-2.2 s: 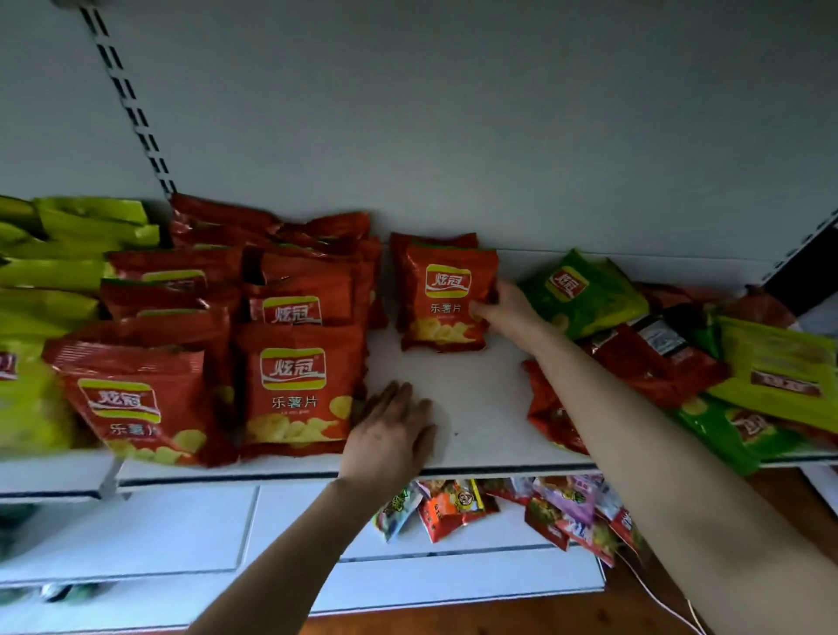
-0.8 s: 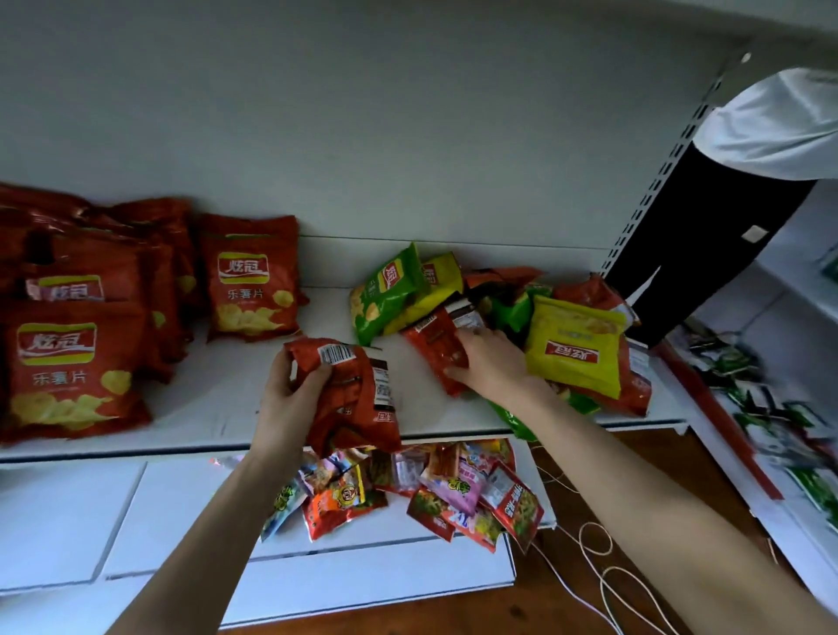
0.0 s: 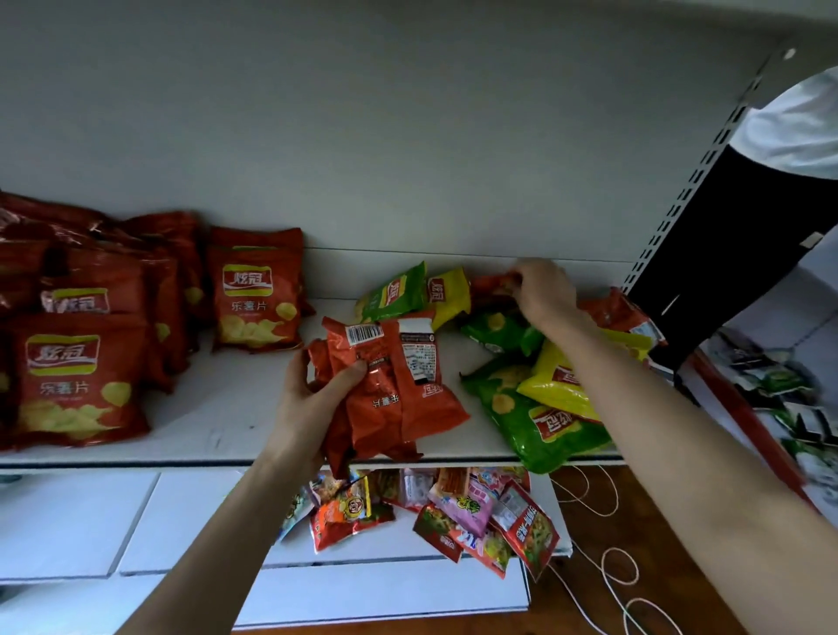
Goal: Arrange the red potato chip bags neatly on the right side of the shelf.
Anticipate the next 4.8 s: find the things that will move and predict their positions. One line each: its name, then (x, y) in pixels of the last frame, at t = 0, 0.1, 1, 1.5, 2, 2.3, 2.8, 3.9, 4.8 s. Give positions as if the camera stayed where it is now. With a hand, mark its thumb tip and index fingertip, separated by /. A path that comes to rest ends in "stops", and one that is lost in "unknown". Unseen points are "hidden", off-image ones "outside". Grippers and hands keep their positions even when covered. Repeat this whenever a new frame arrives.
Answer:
red chip bag: (327, 408) (327, 404) (124, 385) (35, 390) outside outside outside (55, 449) (36, 443)
red chip bag: (390, 384) (387, 379) (131, 376) (9, 371) outside outside outside (37, 414) (107, 414)
red chip bag: (495, 287) (520, 264) (260, 399) (169, 388) (292, 279) (248, 318) (173, 290) stops
left hand: (361, 362)/(326, 340) (352, 358)/(323, 335) (174, 387)/(155, 338) (85, 396)/(62, 354) outside outside (24, 381)/outside (24, 378)/(0, 378) (19, 384)/(6, 373)
right hand: (518, 275)/(512, 268) (535, 242)/(537, 237) (219, 315)/(209, 318) (223, 285)/(258, 290) (284, 288)/(335, 266) (232, 323)/(274, 298) (50, 360)/(96, 323) (150, 301)/(150, 358) (175, 358)/(188, 339)

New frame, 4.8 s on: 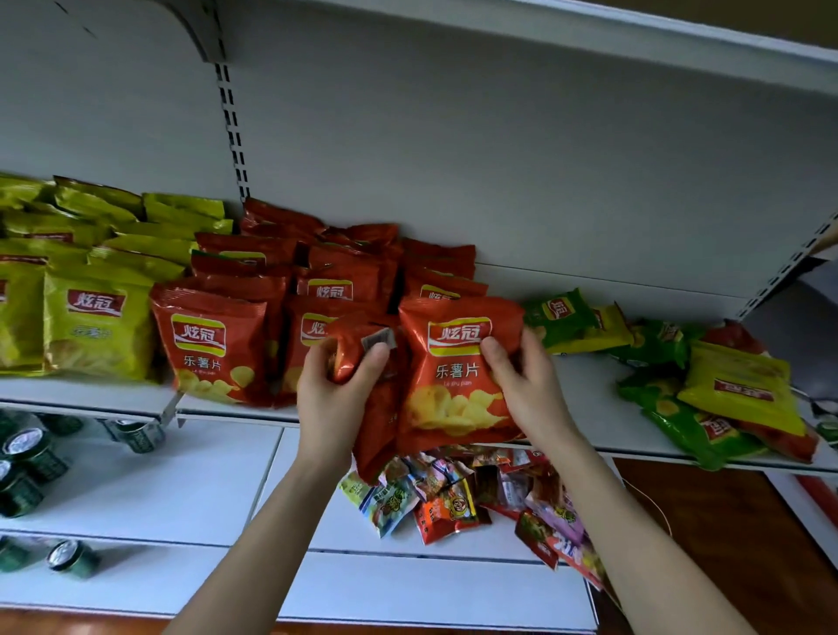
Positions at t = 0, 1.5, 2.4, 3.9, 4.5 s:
red chip bag: (371, 393) (389, 408) (433, 409) (434, 351) (418, 357)
red chip bag: (457, 372) (427, 326) stops
left hand: (395, 343)/(367, 335) (353, 342)/(373, 336) (385, 379)/(361, 360) (409, 427)/(424, 395) (521, 424)/(515, 414)
right hand: (484, 336)/(485, 323) (421, 372)/(424, 359) (466, 398)/(470, 381) (449, 325)/(457, 301) (572, 322)/(574, 312)

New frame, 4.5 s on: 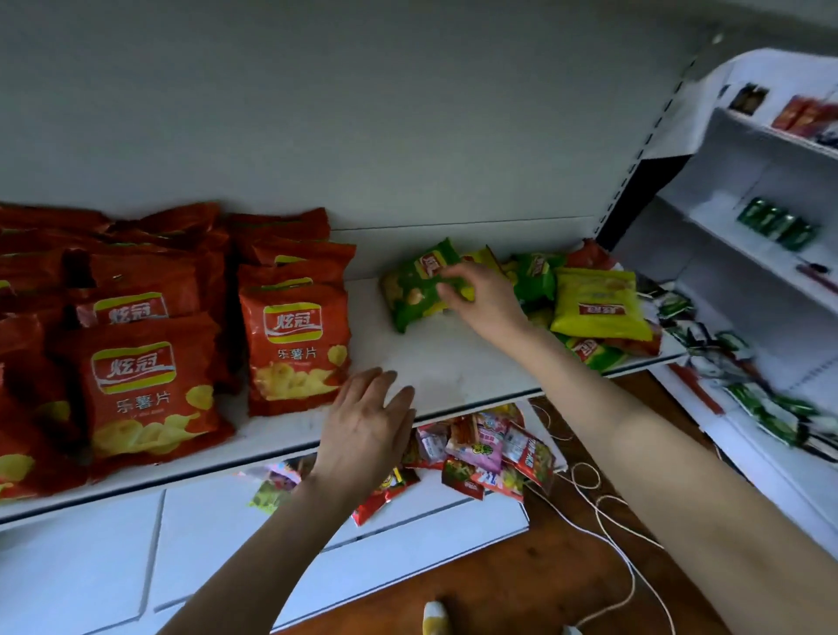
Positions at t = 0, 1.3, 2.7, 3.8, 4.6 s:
red chip bag: (589, 257) (579, 262) (603, 251) (398, 312) (289, 341)
red chip bag: (642, 342) (642, 342) (706, 265) (469, 314) (403, 444)
yellow chip bag: (600, 304) (629, 295) (614, 316) stops
left hand: (406, 406)/(400, 395) (639, 289)/(614, 283) (603, 247)/(596, 214) (466, 314)/(391, 268) (304, 397)/(213, 326)
right hand: (439, 282)/(441, 270) (595, 265)/(603, 260) (728, 257)/(725, 247) (442, 277)/(436, 239) (365, 365)/(351, 395)

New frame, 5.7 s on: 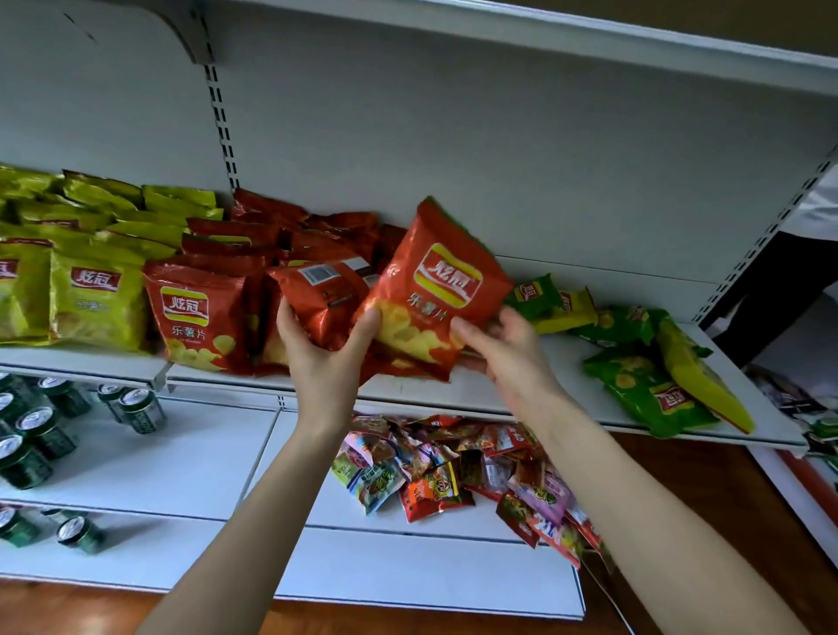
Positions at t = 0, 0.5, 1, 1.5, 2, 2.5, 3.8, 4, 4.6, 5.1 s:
red chip bag: (327, 304) (360, 307) (406, 277) (429, 274) (497, 271) (543, 282) (509, 281) (494, 281) (504, 299) (504, 299)
red chip bag: (435, 288) (529, 247) (534, 257) (483, 275) (477, 254) stops
left hand: (370, 311)/(295, 285) (375, 321)/(313, 282) (411, 296)/(362, 258) (431, 289)/(379, 253) (486, 307)/(473, 264) (522, 300)/(489, 271) (511, 393)/(497, 393) (510, 392)/(496, 394) (509, 394)/(492, 394) (518, 391)/(512, 373)
right hand: (451, 322)/(463, 307) (526, 269)/(547, 266) (543, 275)/(564, 266) (489, 286)/(494, 273) (534, 201)/(518, 224) (559, 268)/(559, 241) (505, 290)/(521, 272) (488, 292)/(500, 273) (535, 294)/(553, 285) (726, 363)/(753, 374)

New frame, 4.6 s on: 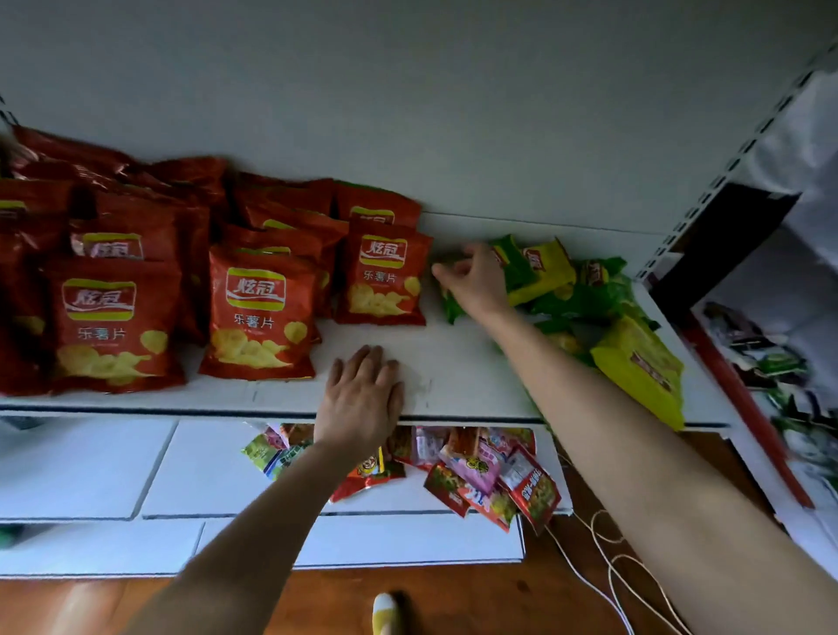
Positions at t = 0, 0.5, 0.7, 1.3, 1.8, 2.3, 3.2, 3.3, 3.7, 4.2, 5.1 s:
yellow chip bag: (642, 369) (649, 373) (658, 378) (557, 334) (532, 328) (539, 338) (356, 376) (278, 387) outside outside outside
yellow chip bag: (542, 270) (542, 270) (542, 270) (554, 270) (602, 218) (528, 301) (387, 330) (335, 338) (1, 417) outside outside
green chip bag: (566, 346) (566, 346) (566, 346) (566, 346) (566, 346) (566, 346) (559, 313) (522, 293) (120, 391) outside outside
left hand: (397, 390)/(385, 386) (410, 386)/(406, 362) (508, 373)/(500, 348) (511, 330)/(489, 305) (487, 321)/(469, 298) (527, 295)/(482, 285) (370, 357)/(331, 345) (313, 370)/(273, 358) outside outside outside
right hand: (433, 263)/(462, 248) (654, 342)/(686, 352) (663, 366)/(681, 370) (589, 246)/(589, 255) (666, 205)/(660, 191) (569, 245)/(561, 234) (577, 311)/(575, 253) (540, 292)/(547, 236) (123, 386)/(87, 292) outside outside

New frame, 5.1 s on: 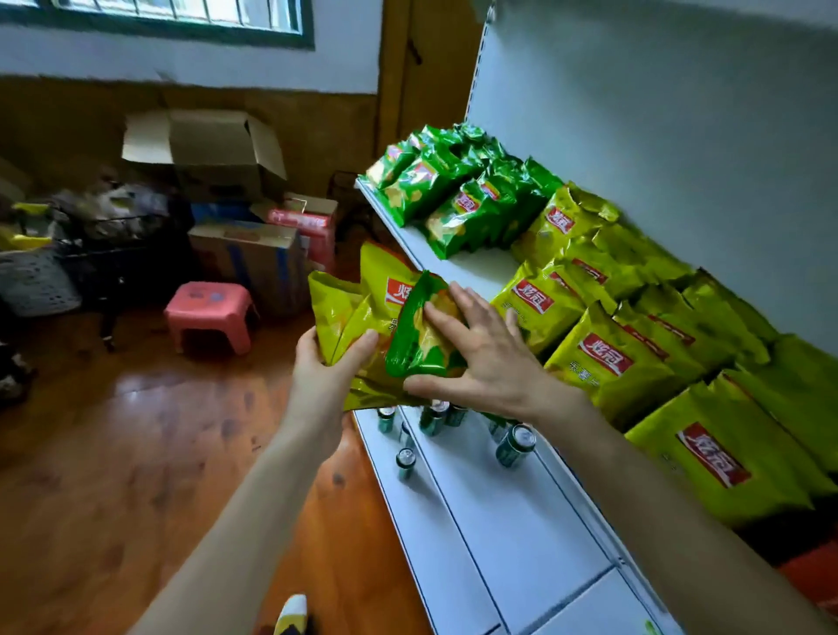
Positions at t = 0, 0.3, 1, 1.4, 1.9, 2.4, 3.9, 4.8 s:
yellow chip bag: (338, 327) (311, 247) (335, 170) (316, 158) (316, 139) (328, 179) (355, 185) (430, 194)
yellow chip bag: (382, 314) (346, 239) (375, 160) (350, 146) (347, 138) (352, 187) (378, 191) (549, 236)
green chip bag: (426, 334) (384, 271) (391, 217) (389, 186) (409, 164) (440, 214) (418, 172) (418, 172)
left hand: (375, 334)/(347, 318) (349, 261)/(331, 253) (357, 192)/(341, 180) (346, 175)/(329, 171) (338, 145)/(331, 153) (337, 192)/(341, 193) (356, 197)/(370, 198) (420, 196)/(433, 186)
right hand: (401, 384)/(418, 295) (337, 296)/(367, 243) (405, 219)/(411, 202) (418, 173)/(437, 177) (419, 184)/(442, 180) (462, 216)/(498, 200) (433, 180)/(451, 177) (570, 212)/(586, 210)

